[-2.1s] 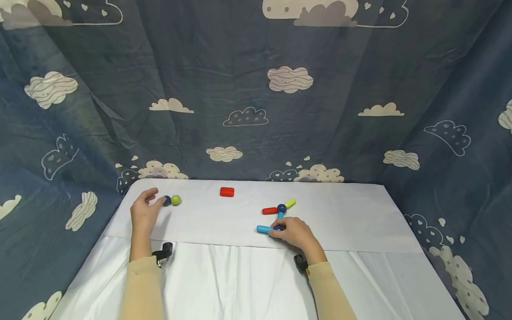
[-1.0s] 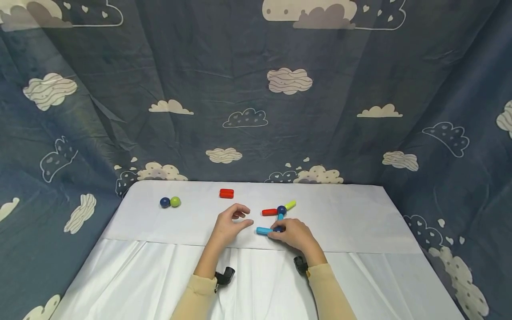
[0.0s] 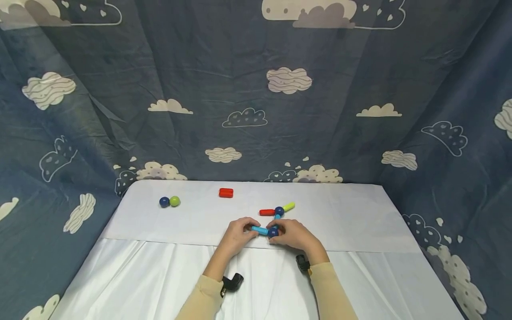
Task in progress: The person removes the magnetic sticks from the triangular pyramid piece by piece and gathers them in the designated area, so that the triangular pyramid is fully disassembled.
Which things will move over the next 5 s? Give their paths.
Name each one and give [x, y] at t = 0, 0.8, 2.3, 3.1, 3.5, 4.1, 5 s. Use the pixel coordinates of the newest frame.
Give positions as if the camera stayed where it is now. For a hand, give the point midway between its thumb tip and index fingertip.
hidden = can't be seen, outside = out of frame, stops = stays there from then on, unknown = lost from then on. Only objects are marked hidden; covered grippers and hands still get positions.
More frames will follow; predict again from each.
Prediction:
light blue magnetic stick: [260, 230] [258, 232] [225, 200] stops
dark blue magnetic ball: [273, 232] [271, 230] [272, 230] [271, 230] [268, 230] [258, 228] [256, 228]
yellow-green magnetic stick: [289, 206] [296, 210] [296, 211] [295, 210] [300, 216] [300, 230] [298, 228]
light blue magnetic stick: [277, 218] [280, 218] [277, 222] [278, 222] [277, 223] [270, 226] [269, 226]
left hand: [266, 228] [265, 229] [229, 198] [231, 195] [255, 212] [269, 226] [266, 226]
right hand: [275, 234] [277, 230] [277, 230] [281, 224] [279, 225] [272, 227] [271, 227]

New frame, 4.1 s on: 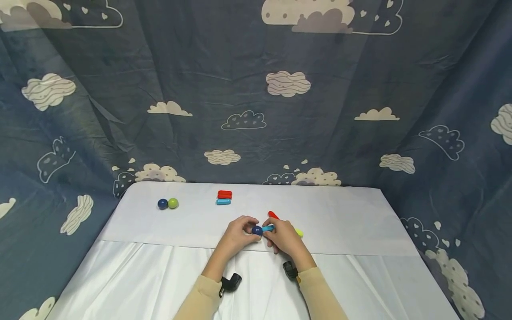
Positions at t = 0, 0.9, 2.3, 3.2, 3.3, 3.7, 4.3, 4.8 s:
dark blue magnetic ball: [257, 231] [254, 231] [187, 206] stops
yellow-green magnetic stick: [298, 233] [297, 231] [296, 230] [295, 228] [296, 228] [295, 228] [292, 226] [292, 225]
left hand: [267, 228] [265, 228] [195, 205] stops

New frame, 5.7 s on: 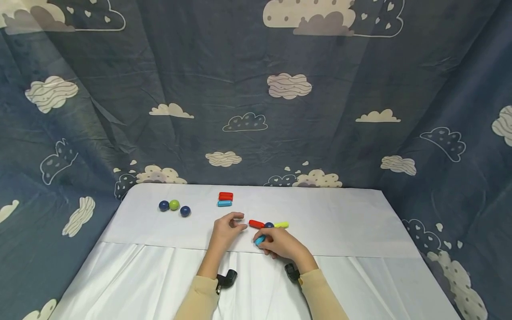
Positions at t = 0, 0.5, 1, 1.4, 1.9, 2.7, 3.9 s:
red magnetic stick: [257, 224] [251, 229] [253, 231] [255, 236] [252, 234] [251, 231] [224, 207]
yellow-green magnetic stick: [282, 225] [275, 225] [273, 223] [271, 216] [265, 220] stops
light blue magnetic stick: [261, 239] [259, 244] [265, 242] [270, 245] [273, 251] stops
left hand: [253, 220] [256, 227] [260, 230] [263, 234] [261, 232] [260, 229] [228, 206]
right hand: [263, 243] [262, 245] [270, 224] [270, 228] [269, 236] stops

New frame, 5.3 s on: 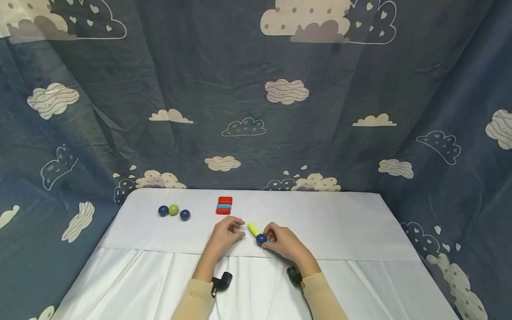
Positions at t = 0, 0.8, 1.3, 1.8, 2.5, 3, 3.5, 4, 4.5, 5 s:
yellow-green magnetic stick: [253, 229] [249, 235] [250, 237] [250, 240] [236, 224] [224, 218] stops
left hand: [252, 227] [253, 232] [255, 236] [256, 238] [240, 224] [227, 216] [225, 213] [231, 214] [267, 235] [263, 234]

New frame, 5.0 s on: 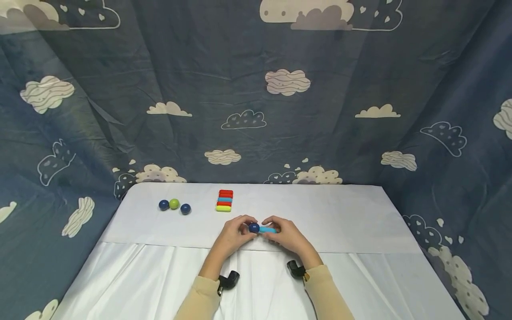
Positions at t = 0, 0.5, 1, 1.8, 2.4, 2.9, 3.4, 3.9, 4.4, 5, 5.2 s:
dark blue magnetic ball: [254, 228] [251, 226] [251, 226] [226, 213] [174, 206] [168, 213] stops
light blue magnetic stick: [268, 229] [265, 228] [265, 228] [268, 228] [267, 229] [267, 228] [267, 229] [266, 229] [266, 228] [258, 221] [255, 221]
left hand: [264, 228] [262, 226] [261, 226] [237, 213] [183, 204] [176, 211] [176, 213] [175, 212] [214, 199] [259, 220] [256, 219]

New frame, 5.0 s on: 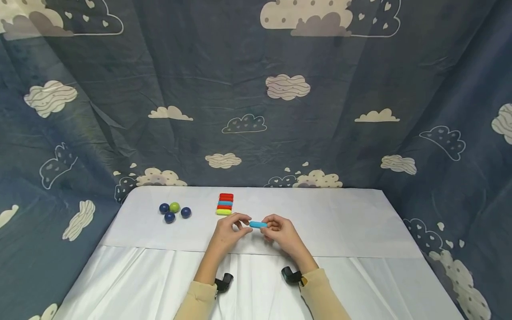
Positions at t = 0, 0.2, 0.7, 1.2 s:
light blue magnetic stick: [258, 225] [255, 225] [231, 213] [223, 216]
left hand: [259, 223] [256, 222] [234, 212] [226, 215]
right hand: [269, 226] [265, 225] [244, 214] [237, 217]

